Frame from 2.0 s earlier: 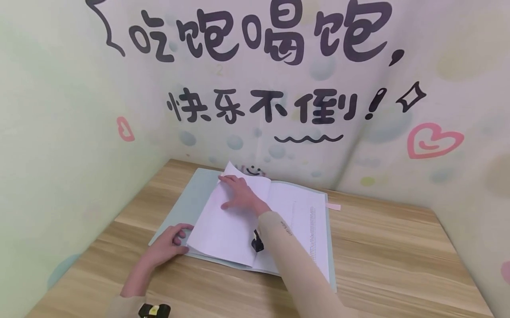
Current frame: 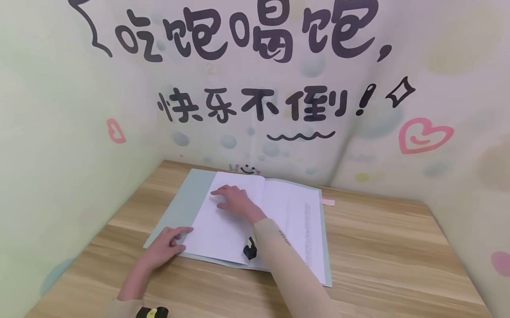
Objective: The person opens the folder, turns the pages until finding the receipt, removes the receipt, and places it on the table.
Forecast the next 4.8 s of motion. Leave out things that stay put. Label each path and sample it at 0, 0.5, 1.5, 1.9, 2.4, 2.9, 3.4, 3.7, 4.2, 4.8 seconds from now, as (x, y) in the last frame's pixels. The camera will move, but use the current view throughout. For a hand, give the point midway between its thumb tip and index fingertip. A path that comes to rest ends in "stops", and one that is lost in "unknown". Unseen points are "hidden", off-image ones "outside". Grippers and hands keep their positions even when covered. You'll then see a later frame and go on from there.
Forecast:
right hand: (214, 199) (236, 183) (301, 191) (314, 200) (314, 207) (313, 208) (313, 208) (314, 206) stops

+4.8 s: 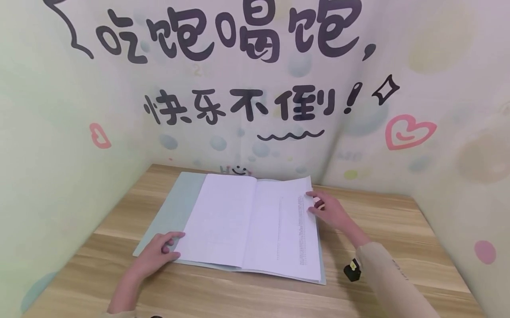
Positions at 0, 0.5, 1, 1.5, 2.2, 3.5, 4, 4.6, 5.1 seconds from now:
white paper sheet with printed table: (282, 226) (282, 226) (280, 226) (278, 225) (256, 222) (212, 220) stops
right hand: (307, 202) (310, 198) (304, 194) (288, 184) (250, 176) (208, 190) (206, 196) (205, 202) (206, 207)

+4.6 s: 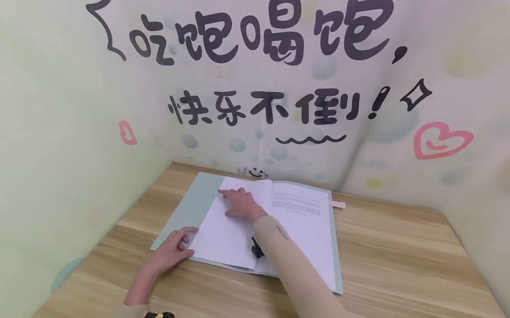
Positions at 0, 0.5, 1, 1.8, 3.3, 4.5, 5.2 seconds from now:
right hand: (221, 202) (222, 207) (222, 207) (222, 206) (321, 207) (324, 218) (326, 213)

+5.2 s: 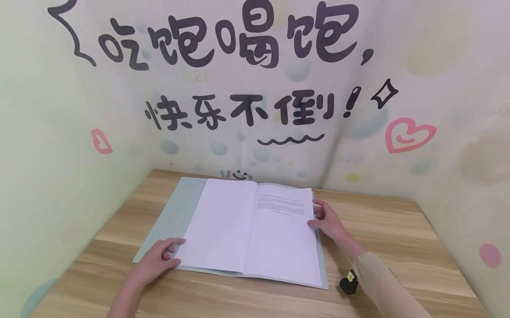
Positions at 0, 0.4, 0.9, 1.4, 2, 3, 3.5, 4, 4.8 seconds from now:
white paper sheet with printed text: (284, 231) (283, 231) (284, 230) (285, 228) (282, 224) (253, 217) (232, 221) (217, 222) (213, 226)
right hand: (310, 210) (311, 206) (310, 208) (310, 204) (304, 187) (256, 164) (228, 166) (213, 174) (203, 194)

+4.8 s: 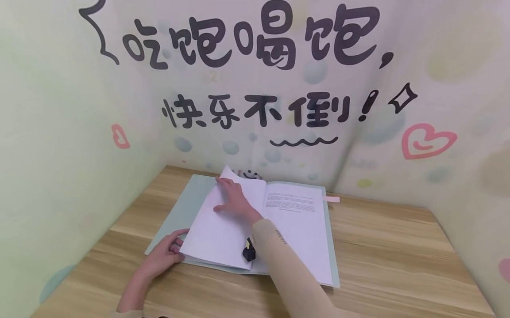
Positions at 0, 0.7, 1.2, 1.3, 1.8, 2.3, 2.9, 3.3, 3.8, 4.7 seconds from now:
right hand: (215, 192) (213, 200) (212, 209) (213, 211) (212, 212) (214, 213) (222, 205) (244, 191) (275, 185) (312, 191)

